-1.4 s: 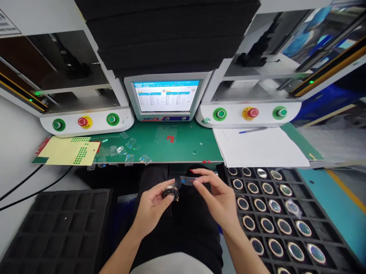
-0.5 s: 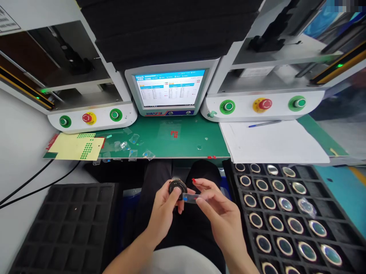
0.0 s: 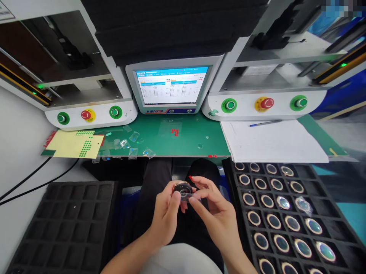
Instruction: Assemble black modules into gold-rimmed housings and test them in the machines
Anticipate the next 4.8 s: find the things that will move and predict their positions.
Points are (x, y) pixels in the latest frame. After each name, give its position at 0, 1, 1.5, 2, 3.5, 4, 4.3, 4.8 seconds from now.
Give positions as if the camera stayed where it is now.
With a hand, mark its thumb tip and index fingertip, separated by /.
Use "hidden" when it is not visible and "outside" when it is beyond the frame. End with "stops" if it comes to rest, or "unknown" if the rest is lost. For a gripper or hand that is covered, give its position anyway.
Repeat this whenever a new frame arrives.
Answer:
gold-rimmed housing with black module: (183, 190) (264, 194) outside outside hidden hidden hidden hidden
clear protective film: hidden hidden hidden hidden hidden hidden outside (156, 201)
left hand: (180, 189)/(190, 192) (223, 201)/(208, 184) unknown
right hand: (190, 196)/(191, 201) (269, 194)/(274, 192) outside outside unknown

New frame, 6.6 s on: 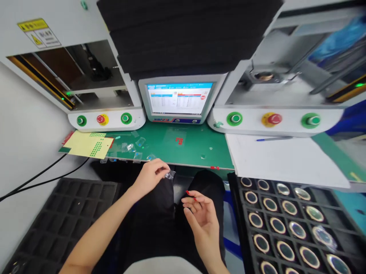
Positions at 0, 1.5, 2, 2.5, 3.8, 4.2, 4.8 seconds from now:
clear protective film: (170, 174) (170, 158) stops
clear protective film: hidden hidden outside (41, 258) (188, 155) stops
left hand: (167, 170)/(169, 175) outside outside (44, 249)/(43, 258) unknown

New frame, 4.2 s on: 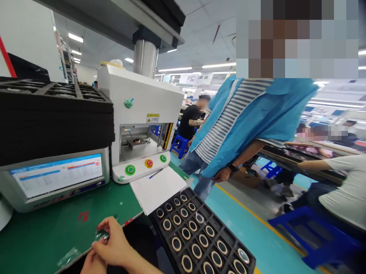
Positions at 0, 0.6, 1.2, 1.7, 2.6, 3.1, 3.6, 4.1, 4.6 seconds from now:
right hand: (96, 246)/(99, 226) (149, 203)/(153, 194) (144, 208)/(147, 197) (100, 248)/(103, 225) outside/(112, 270) (143, 252)/(134, 259) (142, 252)/(134, 256) (144, 251)/(135, 254) (140, 255)/(135, 257)

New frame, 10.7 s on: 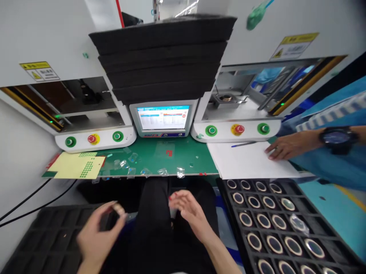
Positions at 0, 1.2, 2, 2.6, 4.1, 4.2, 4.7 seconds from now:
gold-rimmed housing: hidden (176, 236) (177, 222) (181, 223) (177, 216) (174, 217) (173, 218)
round black module: hidden (178, 240) hidden hidden (171, 216) (168, 219) (169, 222)
right hand: (181, 215)/(177, 199) (182, 233)/(185, 202) (189, 232)/(201, 242) (191, 230)/(212, 249) (189, 216)/(189, 207) (186, 218)/(188, 211) (180, 221)/(182, 216)

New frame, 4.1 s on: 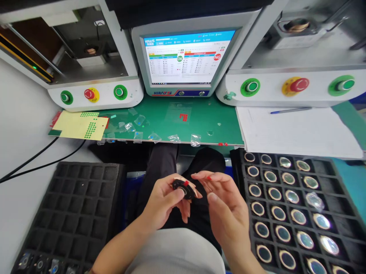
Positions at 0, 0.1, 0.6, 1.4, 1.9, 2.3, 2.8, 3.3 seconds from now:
gold-rimmed housing: (191, 189) (186, 189) (185, 190) (195, 207) (205, 220) (204, 206) (196, 205) (187, 181)
round black module: (182, 189) (178, 190) (180, 194) (193, 214) (194, 212) (196, 210) (189, 208) (177, 183)
left hand: (187, 189)/(191, 193) (187, 185)/(186, 193) (182, 184)/(188, 196) (200, 215)/(209, 205) (207, 226)/(219, 209) (201, 207)/(212, 208) (187, 182)/(200, 207) (182, 156)/(185, 177)
right hand: (207, 190)/(208, 180) (202, 192)/(204, 183) (193, 195)/(197, 189) (196, 204)/(200, 192) (209, 211)/(215, 211) (228, 209)/(222, 192) (218, 208)/(221, 191) (227, 188)/(223, 178)

